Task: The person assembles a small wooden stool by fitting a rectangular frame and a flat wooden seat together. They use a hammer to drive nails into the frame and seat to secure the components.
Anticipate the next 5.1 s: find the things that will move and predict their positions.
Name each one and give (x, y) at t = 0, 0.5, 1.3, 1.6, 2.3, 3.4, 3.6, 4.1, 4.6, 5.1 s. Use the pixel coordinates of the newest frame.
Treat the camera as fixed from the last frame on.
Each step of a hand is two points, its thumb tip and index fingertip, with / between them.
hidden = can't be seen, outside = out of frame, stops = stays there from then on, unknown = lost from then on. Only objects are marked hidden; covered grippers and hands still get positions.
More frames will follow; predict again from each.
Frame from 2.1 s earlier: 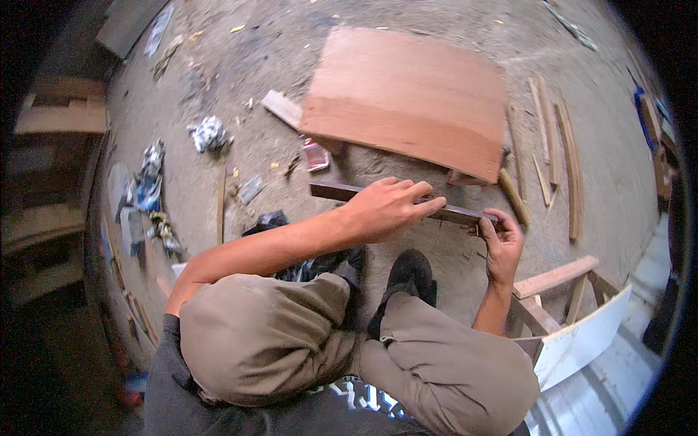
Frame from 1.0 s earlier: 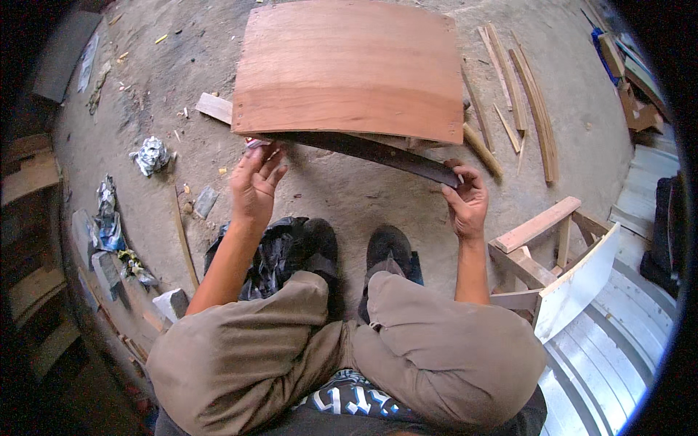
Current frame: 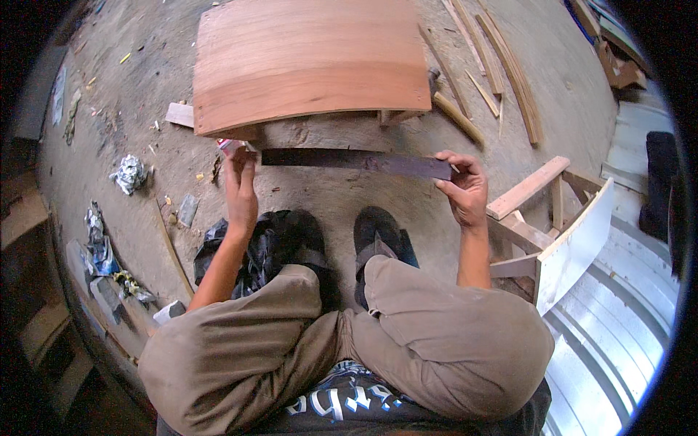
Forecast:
dark wooden strip with nails: (358, 160) (390, 158) (411, 165) (393, 42) (408, 54) (429, 64) (429, 63) (428, 63) (439, 23) (355, 25)
claw hammer with wooden handle: (450, 111) (450, 111) (442, 110) (453, 125) (521, 140) (555, 121) (582, 112) (563, 110) (564, 128) (619, 100)
left hand: (258, 165)/(252, 149) (386, 177)/(375, 159) (389, 192)/(379, 168) (391, 54)/(404, 28) (412, 67)/(428, 38) (438, 75)/(427, 54) (438, 75)/(428, 57) (442, 74)/(432, 55) (434, 30)/(426, 27) (350, 34)/(366, 18)
right hand: (437, 183)/(451, 162) (464, 142)/(462, 139) (445, 126)/(456, 124) (449, 136)/(449, 140) (505, 154)/(498, 150) (547, 134)/(551, 127) (562, 129)/(565, 122) (546, 124)/(535, 132) (546, 133)/(534, 144) (603, 105)/(590, 120)

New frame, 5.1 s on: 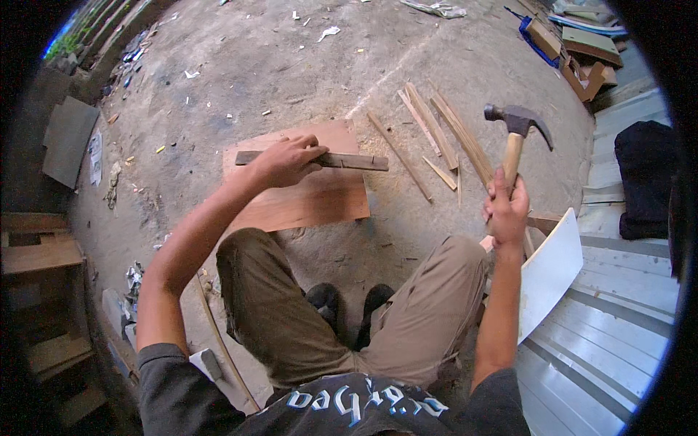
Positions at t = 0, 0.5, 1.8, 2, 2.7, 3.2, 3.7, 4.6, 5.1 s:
dark wooden strip with nails: (318, 159) (322, 161) (328, 130) (343, 161) (345, 159) (344, 176) (319, 180) (310, 195) (315, 173)
claw hammer with wooden handle: (511, 157) (421, 210) (382, 207) (382, 228) (422, 195) (427, 192) (428, 191) (414, 192) (407, 183)
wooden stool with reddish plywood seat: (297, 180) (297, 180) (301, 203) (303, 205) (298, 209) stops
left hand: (316, 167)/(325, 151) (344, 168)/(347, 149) (342, 136)/(329, 132) (362, 160)/(352, 151) (356, 165)/(350, 153) (361, 165)/(376, 147) (360, 175)/(364, 151) (352, 185)/(346, 166) (338, 157)/(334, 165)
right hand: (500, 168)/(496, 182) (414, 224)/(408, 232) (349, 217)/(364, 221) (353, 230)/(368, 236) (407, 195)/(405, 207) (411, 191)/(407, 205) (417, 185)/(406, 201) (403, 190)/(397, 206) (391, 188)/(389, 199)

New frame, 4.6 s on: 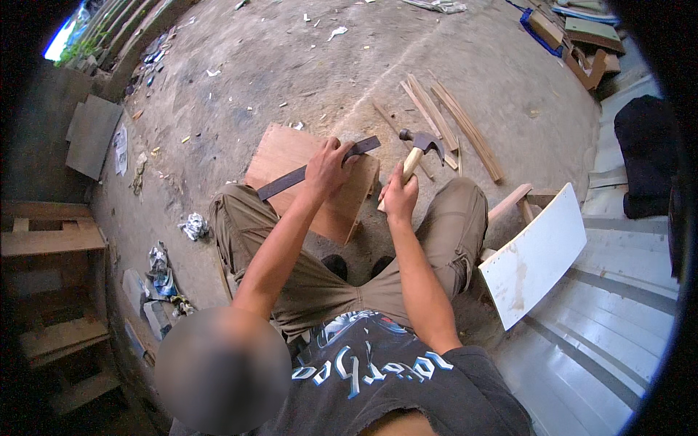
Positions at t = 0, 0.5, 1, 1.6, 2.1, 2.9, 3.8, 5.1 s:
dark wooden strip with nails: (320, 169) (324, 149) (320, 163) (332, 169) (340, 164) (370, 180) (377, 119) (375, 136)
claw hammer with wooden handle: (410, 165) (404, 157) (402, 159) (405, 169) (384, 175) (408, 159) (377, 202) (390, 198)
left hand: (356, 159)/(351, 144) (342, 134)/(340, 143) (317, 121)/(340, 128) (318, 121)/(336, 123) (335, 126)/(333, 129) (322, 169)/(323, 152) (340, 147)/(343, 162) (356, 92)/(357, 71)
right hand: (400, 162)/(396, 177) (390, 161)/(390, 172) (397, 162)/(391, 175) (393, 173)/(394, 184) (354, 197)/(373, 185) (407, 194)/(411, 172) (382, 219)/(388, 216) (399, 219)/(405, 208)

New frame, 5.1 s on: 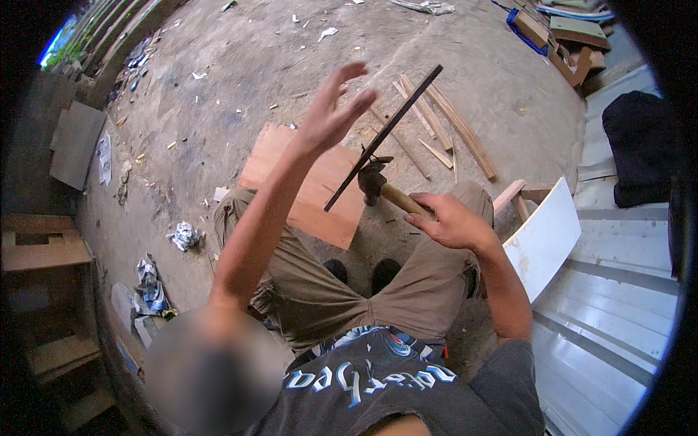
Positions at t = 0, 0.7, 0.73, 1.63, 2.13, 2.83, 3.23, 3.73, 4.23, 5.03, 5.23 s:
dark wooden strip with nails: (382, 135) (364, 172) (363, 172) (391, 124) (390, 124) (389, 116) (402, 128) (400, 131) (398, 132) (393, 119) (390, 111)
claw hammer with wooden handle: (398, 198) (407, 209) (407, 208) (419, 182) (411, 182) (392, 187) (390, 201) (396, 199) (394, 195) (435, 157) (446, 141)
left hand: (370, 89)/(365, 68) (374, 166)/(386, 145) (374, 165)/(384, 148) (343, 145)/(326, 156) (348, 147)/(331, 156) (325, 139)/(336, 161) (332, 153)/(349, 171) (344, 162)/(345, 186) (346, 163)/(342, 186) (347, 153)/(334, 166) (353, 153)/(342, 176)
right hand: (410, 219)/(413, 208) (423, 229)/(419, 213) (424, 230)/(419, 214) (430, 207)/(428, 203) (419, 205)/(414, 199) (394, 216)/(392, 200) (392, 234)/(395, 211) (398, 225)/(393, 215) (396, 216)/(391, 212) (443, 182)/(451, 164) (447, 167)/(461, 150)

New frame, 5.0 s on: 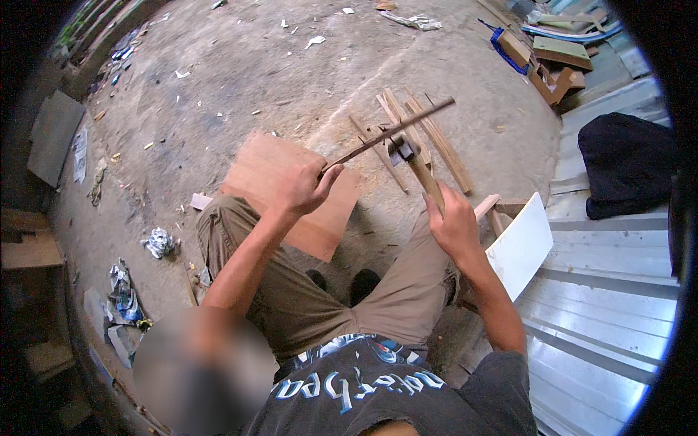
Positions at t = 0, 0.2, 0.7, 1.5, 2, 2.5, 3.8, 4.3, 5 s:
dark wooden strip with nails: (384, 135) (381, 128) (374, 136) (376, 139) (376, 148) (369, 162) (367, 132) (368, 134) (381, 119)
claw hammer with wooden handle: (422, 174) (434, 160) (433, 170) (418, 194) (420, 199) (406, 222) (403, 192) (411, 194) (417, 168)
left hand: (337, 167)/(322, 179) (343, 167)/(328, 189) (335, 174)/(334, 174) (328, 172)/(321, 173) (327, 176)/(320, 177) (312, 168)/(304, 165) (315, 155)/(305, 154) (308, 153)/(296, 149) (349, 174)/(333, 173)
right hand: (429, 199)/(437, 181) (434, 184)/(447, 169) (428, 196)/(439, 174) (406, 214)/(406, 218) (403, 221)/(409, 222) (386, 254)/(387, 255) (386, 216)/(393, 242) (396, 224)/(399, 238) (407, 191)/(408, 203)

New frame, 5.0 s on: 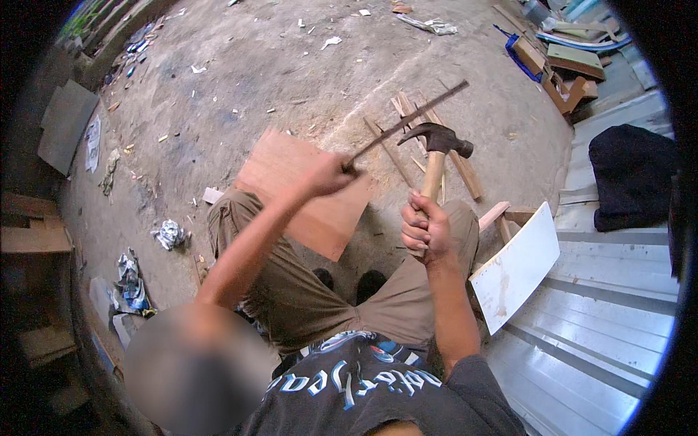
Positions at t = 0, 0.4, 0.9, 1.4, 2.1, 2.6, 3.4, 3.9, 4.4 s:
dark wooden strip with nails: (400, 124) (387, 138) (397, 151) (229, 83) (385, 125) (402, 132) (408, 139) (411, 142) (410, 145)
claw hammer with wooden handle: (433, 174) (434, 194) (442, 210) (468, 239) (440, 145) (434, 144) (436, 151) (441, 151) (442, 155)
left hand: (367, 176)/(351, 174) (331, 162)/(314, 160) (345, 166)/(330, 161) (232, 135)/(223, 135) (372, 173)/(357, 182) (374, 172)/(365, 175) (384, 167)/(376, 179) stops
right hand: (421, 196)/(422, 208) (418, 224)/(422, 232) (419, 238)/(421, 242) (455, 268)/(461, 273) (417, 154)/(418, 165) (417, 147)/(414, 157) (421, 154)/(418, 161) stops

